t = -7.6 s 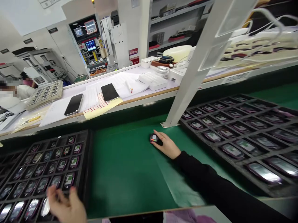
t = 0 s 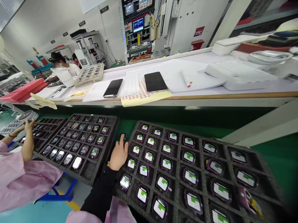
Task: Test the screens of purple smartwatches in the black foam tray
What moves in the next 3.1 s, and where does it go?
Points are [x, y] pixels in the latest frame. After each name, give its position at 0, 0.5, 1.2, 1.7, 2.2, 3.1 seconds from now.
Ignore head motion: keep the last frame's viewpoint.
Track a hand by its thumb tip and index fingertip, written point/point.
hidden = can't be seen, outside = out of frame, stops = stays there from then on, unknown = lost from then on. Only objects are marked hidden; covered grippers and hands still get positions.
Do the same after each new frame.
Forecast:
purple smartwatch: [123, 137] [123, 135] [120, 142] [140, 157] [155, 168] [144, 154]
black foam tray of watches with dark screens: [78, 144] [78, 144] [78, 144] [78, 144] [78, 144] [69, 145]
left hand: [127, 144]/[122, 135] [125, 137]/[122, 128] [126, 143]/[116, 132] [147, 158]/[139, 142] [131, 155]/[130, 143] [106, 134]/[105, 131]

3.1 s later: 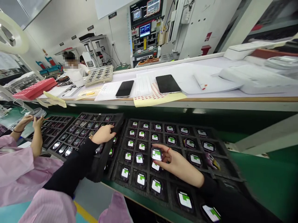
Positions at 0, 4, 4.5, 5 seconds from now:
black foam tray of watches with lit screens: [168, 162] [186, 168] [188, 165] [175, 155]
left hand: [117, 133]/[114, 129] [120, 168]/[119, 160] [120, 167]/[118, 160] [122, 163]/[117, 157]

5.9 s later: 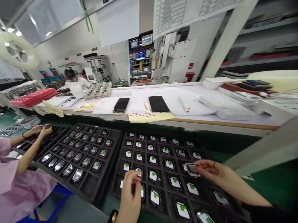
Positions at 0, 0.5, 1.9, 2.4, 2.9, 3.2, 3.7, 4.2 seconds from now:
open purple smartwatch with yellow battery: [191, 168] [186, 167] [182, 149] [176, 146] [171, 146] [170, 144] [175, 149] [170, 146]
left hand: [137, 179]/[140, 173] [158, 186]/[164, 179] [213, 178]/[191, 140] [203, 164]/[182, 132] [191, 159]/[175, 132] [184, 152]/[175, 131] [194, 166]/[186, 138] [169, 152]/[174, 132]

